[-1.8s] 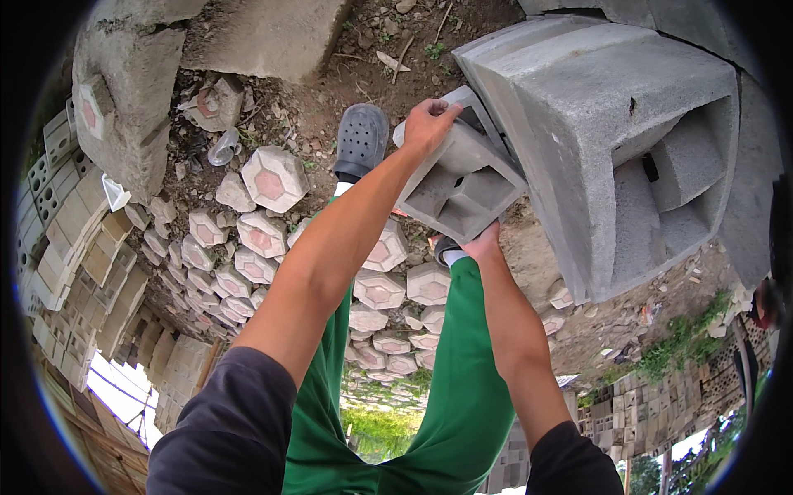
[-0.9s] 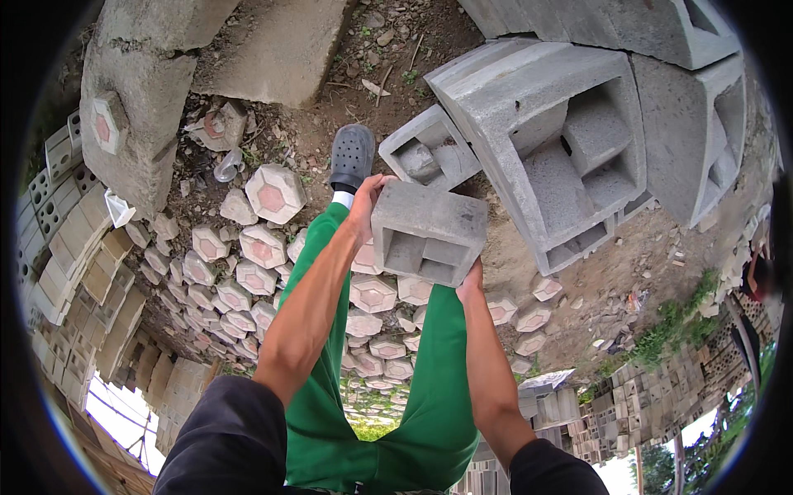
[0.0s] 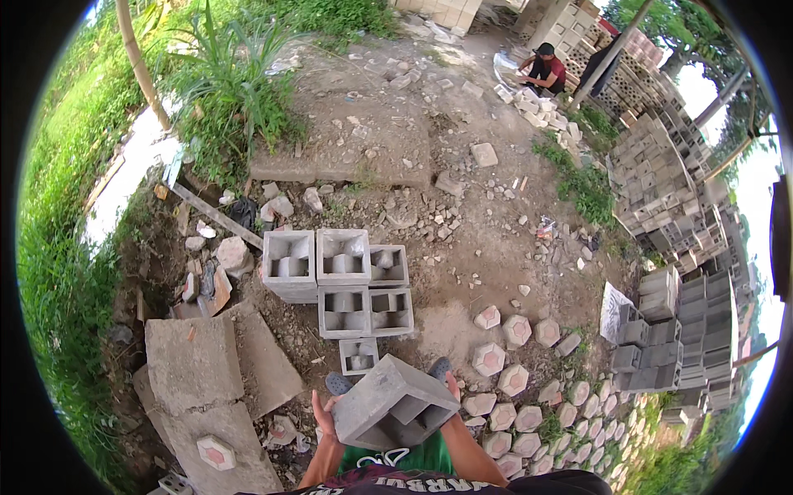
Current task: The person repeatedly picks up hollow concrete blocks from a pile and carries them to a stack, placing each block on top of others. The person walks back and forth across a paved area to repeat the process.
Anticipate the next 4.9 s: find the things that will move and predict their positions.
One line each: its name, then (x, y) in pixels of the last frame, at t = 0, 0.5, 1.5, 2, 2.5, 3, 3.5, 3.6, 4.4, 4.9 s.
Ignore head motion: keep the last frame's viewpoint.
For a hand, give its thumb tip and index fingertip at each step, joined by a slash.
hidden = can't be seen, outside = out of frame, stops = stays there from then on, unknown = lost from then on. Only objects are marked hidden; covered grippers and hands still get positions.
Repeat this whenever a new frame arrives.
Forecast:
gray hollow concrete block: (394, 406) (486, 383) (586, 403) (620, 413) (603, 431) (601, 472) outside outside outside outside
left hand: (314, 392)/(347, 396) (438, 338)/(449, 357) unknown
right hand: (454, 375)/(423, 377) (543, 365)/(517, 359) (597, 442)/(593, 419) (623, 452)/(621, 435) (596, 471)/(600, 455) outside/(594, 494) outside outside outside outside

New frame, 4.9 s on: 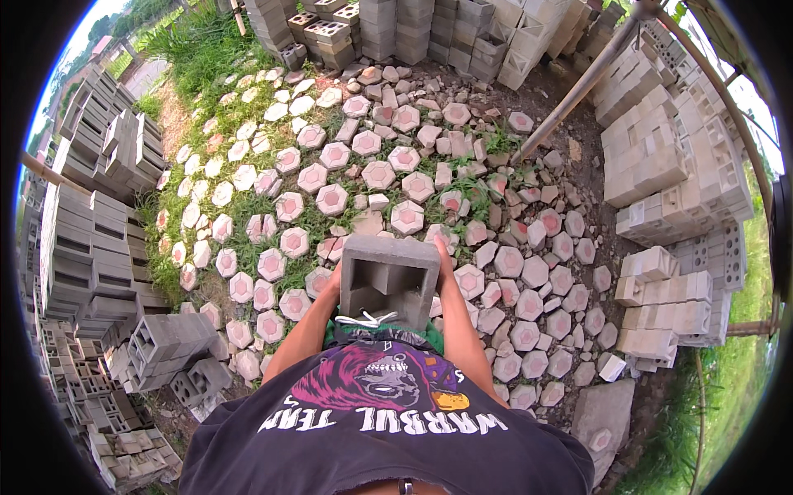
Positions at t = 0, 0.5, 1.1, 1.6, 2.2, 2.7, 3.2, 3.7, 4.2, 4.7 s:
gray hollow concrete block: (388, 283) (425, 208) (408, 130) (424, 71) (446, 65) (444, 41) (429, 23) (425, 17) (429, 34) (414, 69)
left hand: (353, 251)/(367, 253) (402, 170)/(415, 180) (381, 109)/(394, 117) (392, 59)/(403, 68) (421, 47)/(430, 58) (419, 28)/(426, 42) (400, 18)/(411, 29) (397, 11)/(409, 22) (407, 31)/(418, 40) (390, 70)/(399, 80)
right hand: (438, 236)/(417, 245) (482, 189)/(459, 188) (451, 101)/(433, 108) (449, 49)/(435, 56) (475, 53)/(460, 55) (468, 28)/(455, 33) (443, 7)/(434, 15) (434, 7)/(427, 15) (437, 25)/(432, 34) (410, 57)/(408, 68)

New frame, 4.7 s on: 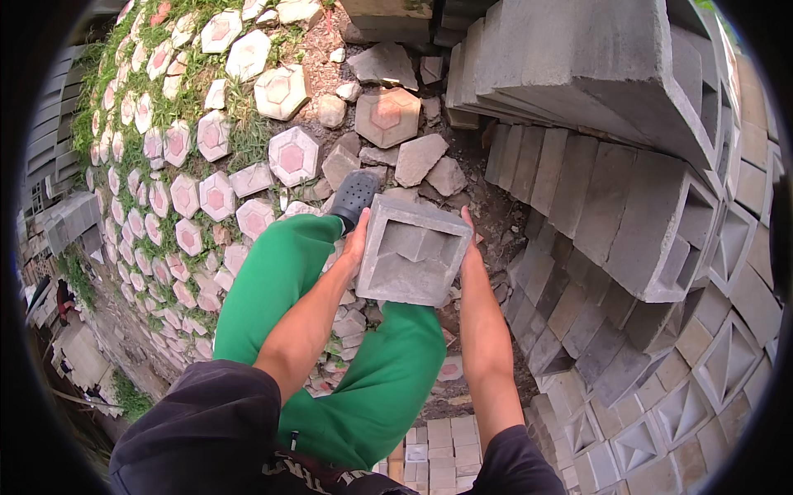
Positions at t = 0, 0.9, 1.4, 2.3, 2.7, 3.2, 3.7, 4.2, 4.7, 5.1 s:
gray hollow concrete block: (413, 251) (431, 173) (425, 160) (423, 153) (454, 130) (461, 136) (466, 139) stops
left hand: (365, 210)/(374, 225) (397, 138)/(412, 140) (385, 134)/(388, 137) (395, 145)/(391, 132) (435, 124)/(428, 112) (438, 124)/(437, 113) (443, 124)/(443, 116) (449, 120)/(446, 111) (447, 122)/(444, 113) (453, 122)/(449, 114)
right hand: (467, 204)/(435, 211) (494, 148)/(472, 136) (463, 129)/(469, 119) (441, 171)/(462, 162) (493, 161)/(495, 158) (482, 166)/(475, 162) (479, 164)/(476, 160) (502, 181)/(483, 173) (479, 169)/(472, 170) (480, 167)/(474, 171)

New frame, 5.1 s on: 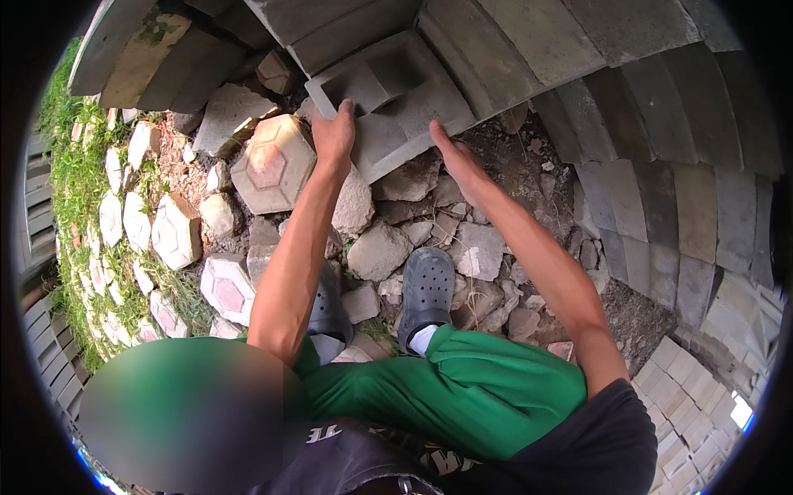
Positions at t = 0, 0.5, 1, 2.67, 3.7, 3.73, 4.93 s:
left hand: (348, 103)/(340, 100) (362, 122)/(325, 118) (363, 130)/(325, 130) outside unknown
right hand: (435, 127)/(439, 144) (436, 145)/(431, 164) (431, 145)/(440, 167) (266, 474)/(288, 483) unknown

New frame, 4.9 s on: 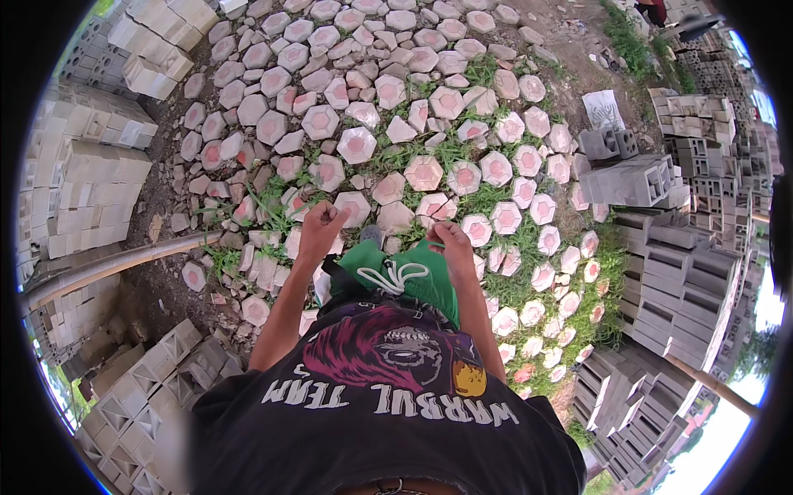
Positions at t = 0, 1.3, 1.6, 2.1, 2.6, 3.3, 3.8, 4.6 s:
left hand: (347, 211)/(332, 222) (407, 29)/(400, 34) outside outside outside outside outside outside
right hand: (441, 227)/(434, 229) (463, 40)/(458, 46) outside outside outside outside outside outside

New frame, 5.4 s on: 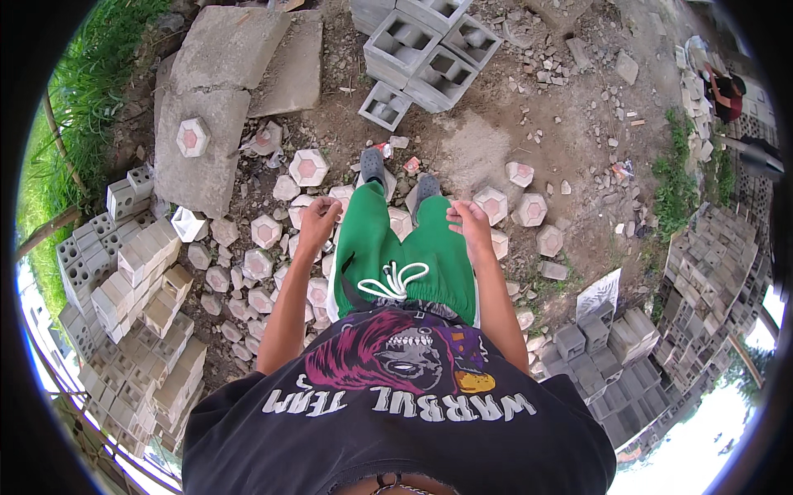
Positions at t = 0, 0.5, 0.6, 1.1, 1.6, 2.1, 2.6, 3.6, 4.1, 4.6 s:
gray hollow concrete block: (384, 106) (384, 106) (384, 106) (385, 107) (384, 104) (386, 106) (379, 115) (375, 124) stops
left hand: (338, 204)/(337, 206) (351, 153)/(347, 155) (362, 137)/(357, 136) (378, 90)/(364, 82) (382, 89)/(374, 86) (384, 93)/(374, 92) (369, 104)/(362, 104) (350, 106)/(358, 108) (347, 109)/(354, 108) (353, 106)/(364, 108)
right hand: (457, 204)/(452, 207) (424, 181)/(428, 185) (424, 167)/(429, 169) (391, 114)/(407, 113) (394, 117)/(400, 115) (394, 119)/(399, 119) (395, 121)/(401, 111) (402, 109)/(398, 111) (403, 104)/(390, 111) (405, 106)/(391, 108)

